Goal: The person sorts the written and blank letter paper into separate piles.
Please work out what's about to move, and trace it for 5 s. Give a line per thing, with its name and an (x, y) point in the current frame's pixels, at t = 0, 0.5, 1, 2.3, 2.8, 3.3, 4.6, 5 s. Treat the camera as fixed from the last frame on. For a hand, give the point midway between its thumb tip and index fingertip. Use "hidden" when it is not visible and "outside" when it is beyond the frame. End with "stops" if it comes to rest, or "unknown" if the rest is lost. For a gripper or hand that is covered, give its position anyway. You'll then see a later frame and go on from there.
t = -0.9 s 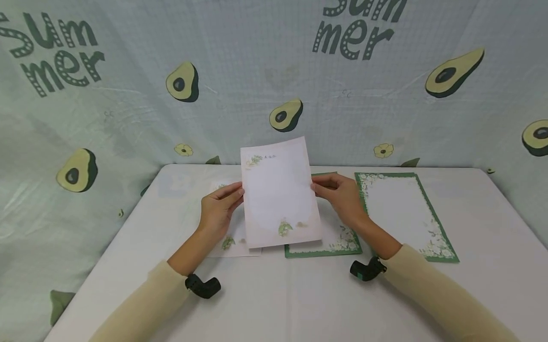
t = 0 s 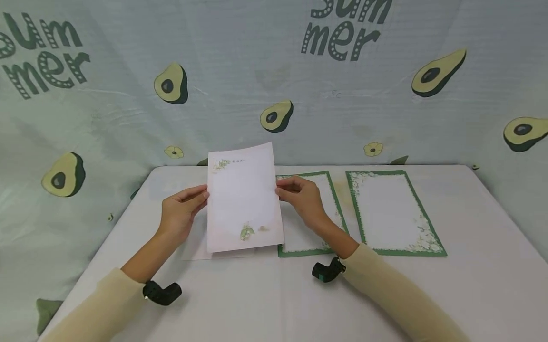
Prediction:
pink floral letter paper: (243, 199) (231, 204) (232, 204) (225, 215) (227, 215) (227, 216) (224, 211) (224, 211)
left hand: (206, 190) (197, 192) (200, 192) (195, 201) (194, 204) (195, 203) (261, 201) (271, 201)
right hand: (272, 188) (260, 195) (260, 197) (252, 205) (252, 206) (258, 202) (336, 200) (334, 204)

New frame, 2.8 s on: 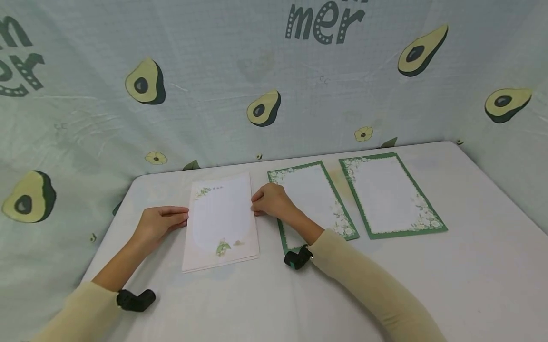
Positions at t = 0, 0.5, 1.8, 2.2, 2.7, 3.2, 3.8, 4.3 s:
left hand: (183, 213) (184, 211) (257, 201) (267, 199) (269, 199) (269, 198) (265, 194) (267, 198)
right hand: (247, 207) (253, 202) (334, 191) (332, 195) (328, 198) stops

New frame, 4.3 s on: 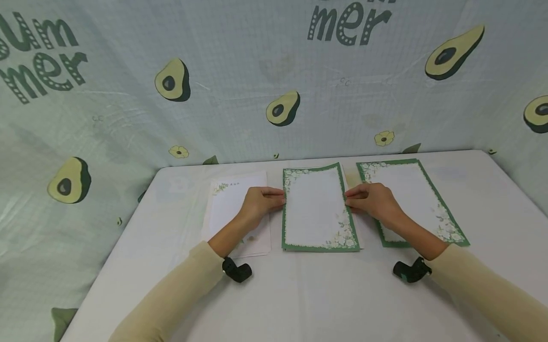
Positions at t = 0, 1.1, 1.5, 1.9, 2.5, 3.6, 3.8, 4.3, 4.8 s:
green-bordered letter paper: (318, 208) (318, 200) (319, 195) (324, 192) (334, 189) (364, 187) (372, 188) (402, 189) (412, 194)
left hand: (282, 197) (279, 191) (280, 189) (283, 186) (293, 182) (320, 180) (328, 180) (353, 181) (369, 187)
right hand: (342, 200) (344, 189) (346, 185) (351, 183) (362, 181) (397, 178) (406, 179) (432, 182) (443, 185)

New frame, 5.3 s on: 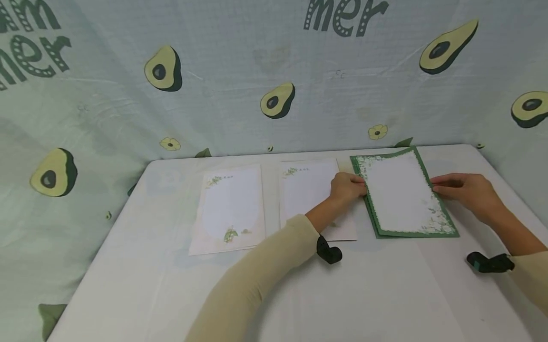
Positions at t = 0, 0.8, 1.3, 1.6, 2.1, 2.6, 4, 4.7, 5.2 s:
left hand: (362, 187) (365, 189) (355, 179) (326, 177) (277, 184) (272, 184) (278, 184) (279, 181) (275, 175)
right hand: (428, 184) (428, 184) (431, 182) (411, 182) (366, 186) (343, 187) (339, 187) (335, 184) (336, 173)

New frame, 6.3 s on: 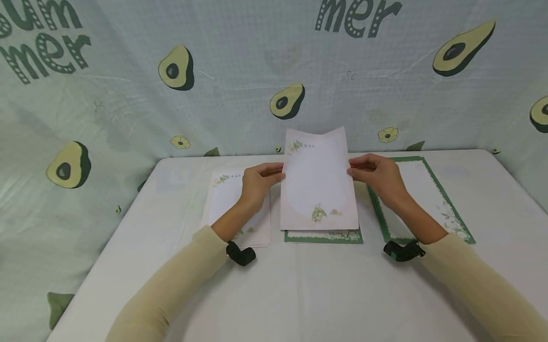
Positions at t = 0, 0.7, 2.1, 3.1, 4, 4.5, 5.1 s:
pink floral letter paper: (318, 181) (311, 181) (272, 181) (230, 194) (236, 202) stops
left hand: (280, 170) (273, 170) (234, 171) (197, 182) (207, 191) (206, 191) (199, 190)
right hand: (345, 168) (338, 167) (298, 166) (258, 181) (262, 189) (264, 190) (284, 186)

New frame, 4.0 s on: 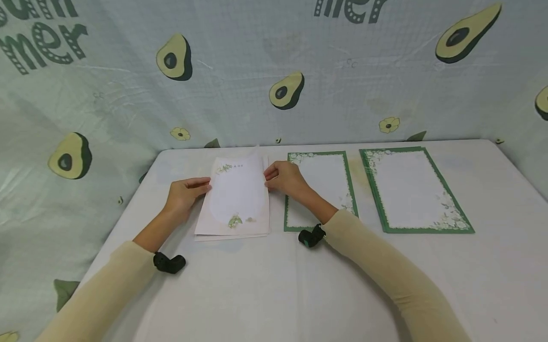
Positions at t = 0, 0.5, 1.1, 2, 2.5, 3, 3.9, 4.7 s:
green-bordered letter paper: (321, 189) (321, 189) (321, 189) (321, 189) (321, 189) (320, 191) (323, 192) (328, 179)
left hand: (207, 183) (206, 183) (198, 182) (265, 178) (276, 177) (282, 178) (292, 176) (291, 168)
right hand: (261, 181) (264, 182) (284, 177) (351, 181) (350, 181) (349, 180) (348, 175) (359, 168)

